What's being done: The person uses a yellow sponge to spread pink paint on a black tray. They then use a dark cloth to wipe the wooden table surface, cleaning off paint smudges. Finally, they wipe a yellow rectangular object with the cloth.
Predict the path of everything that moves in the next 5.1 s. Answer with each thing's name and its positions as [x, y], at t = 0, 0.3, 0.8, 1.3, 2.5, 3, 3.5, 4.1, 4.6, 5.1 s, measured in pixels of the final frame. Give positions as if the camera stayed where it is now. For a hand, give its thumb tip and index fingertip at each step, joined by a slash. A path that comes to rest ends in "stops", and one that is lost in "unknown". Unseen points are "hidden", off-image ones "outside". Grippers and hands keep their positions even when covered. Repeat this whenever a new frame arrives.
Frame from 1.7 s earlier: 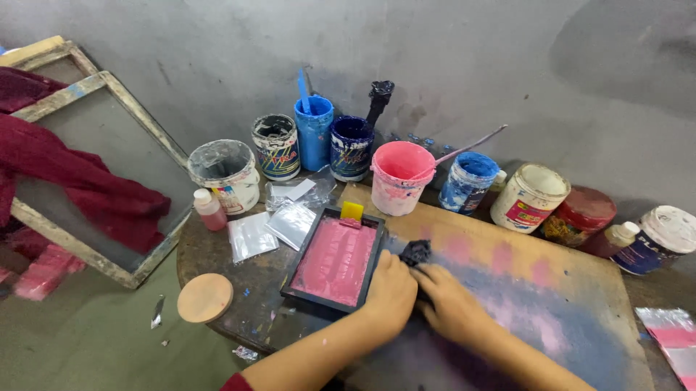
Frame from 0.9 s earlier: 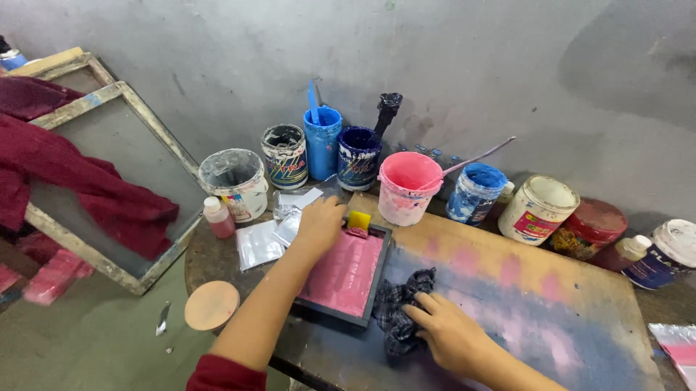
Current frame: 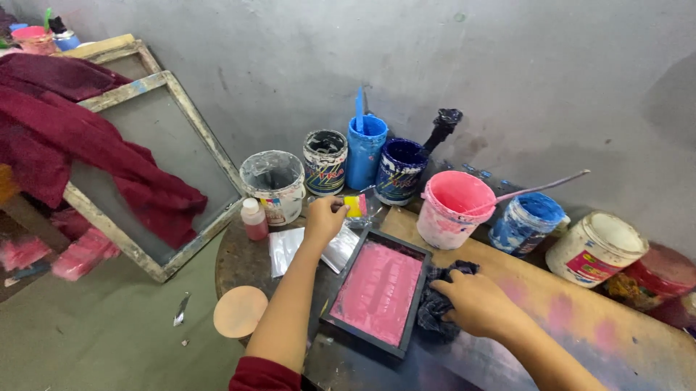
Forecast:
black and yellow screen-printing frame: [377, 291] [377, 291] [377, 291] [380, 290] [513, 296] [508, 289] [546, 377] [536, 374] [522, 356] [523, 326]
dark cloth: [442, 299] [443, 298] [443, 296] [469, 318] [633, 355] [643, 364] [665, 326] [617, 325] [633, 350] [630, 325]
left hand: [348, 207]/[343, 202] [347, 208]/[341, 200] [349, 211]/[347, 206] [375, 367]/[393, 333] [483, 277]/[485, 253] [472, 274]/[465, 251] [500, 326]/[506, 297] [499, 321]/[506, 296] [491, 310]/[496, 286] [488, 287]/[494, 262]
right hand: [447, 319]/[433, 284] [444, 319]/[435, 288] [462, 313]/[436, 289] [477, 328]/[480, 320] [637, 367]/[649, 351] [634, 373]/[609, 344] [653, 350]/[646, 320] [582, 347]/[563, 316] [571, 335]/[568, 312] [599, 330]/[585, 297]

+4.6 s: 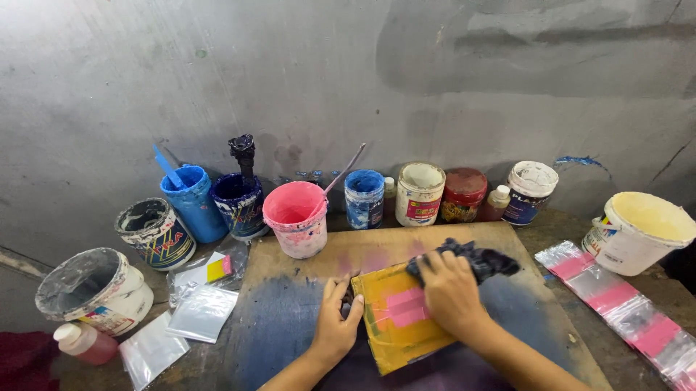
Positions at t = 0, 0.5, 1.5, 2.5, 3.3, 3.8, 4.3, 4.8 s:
black and yellow screen-printing frame: [411, 312] [400, 287] [407, 265] [402, 267] [404, 267] [404, 267] [406, 264] [412, 265]
dark cloth: [468, 263] [457, 245] [408, 256] [445, 237] [435, 243] [440, 247] [418, 239] [417, 243]
left hand: [360, 295]/[358, 270] [348, 277]/[346, 251] [346, 247]/[349, 228] [347, 245]/[352, 228] [349, 244]/[353, 228] [350, 244]/[354, 228] [351, 244]/[355, 227] [356, 249]/[358, 231]
right hand: [428, 275]/[421, 258] [442, 261]/[424, 240] [383, 266]/[367, 253] [451, 242]/[448, 237] [441, 256]/[432, 234] [449, 249]/[445, 254] [423, 256]/[404, 230] [396, 259]/[379, 234]

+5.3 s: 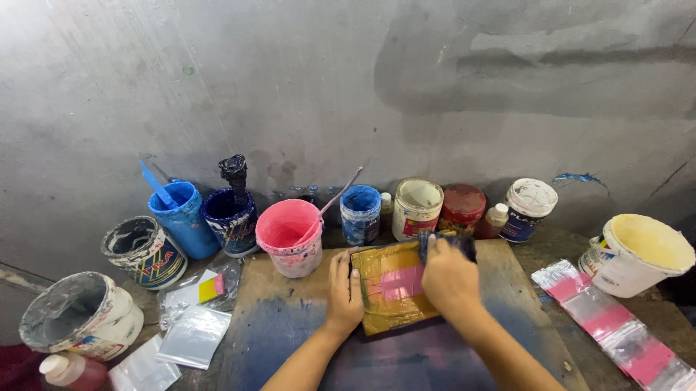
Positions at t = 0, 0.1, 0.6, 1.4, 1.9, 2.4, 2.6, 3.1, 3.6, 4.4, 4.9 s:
black and yellow screen-printing frame: [405, 285] [407, 283] [407, 283] [384, 273] stops
dark cloth: [451, 248] [446, 259] [417, 262] [428, 253] [424, 273] [429, 247] [429, 265] [438, 301] [434, 294] [431, 292] [455, 302]
left hand: [353, 270]/[358, 251] [351, 270]/[355, 250] [349, 268]/[354, 247] [329, 258]/[328, 234] [331, 259]/[329, 237] [332, 260]/[330, 239] [333, 261]/[331, 240] stops
right hand: [430, 249]/[434, 252] [416, 271]/[415, 252] [414, 279]/[401, 253] [438, 270]/[430, 252] [439, 273]/[424, 261] [429, 262]/[421, 245] [430, 277]/[426, 266] [451, 300]/[437, 297] [439, 288]/[425, 283] [440, 288]/[417, 281] [417, 302]/[411, 299]

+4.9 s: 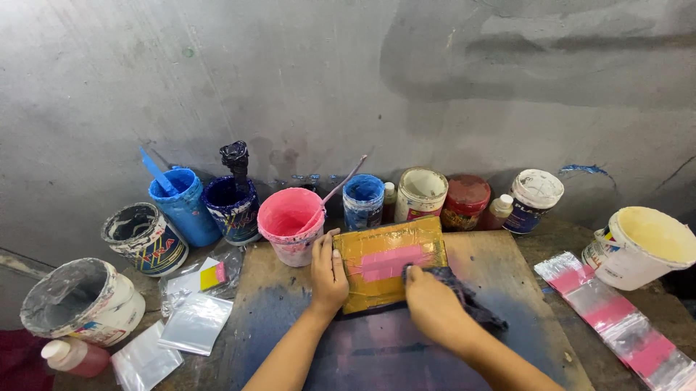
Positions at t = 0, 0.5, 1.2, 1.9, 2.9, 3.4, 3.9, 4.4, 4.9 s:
dark cloth: [457, 293] [420, 294] [426, 283] [416, 276] [407, 274] [450, 260] [427, 275] [415, 277] [450, 278]
right hand: [418, 293]/[412, 290] [383, 313]/[360, 283] [423, 262]/[420, 243] [389, 298]/[370, 270] [372, 294]/[356, 263] [449, 276]/[441, 241] [398, 292]/[385, 259] [393, 301]/[375, 269] [449, 296]/[435, 262]

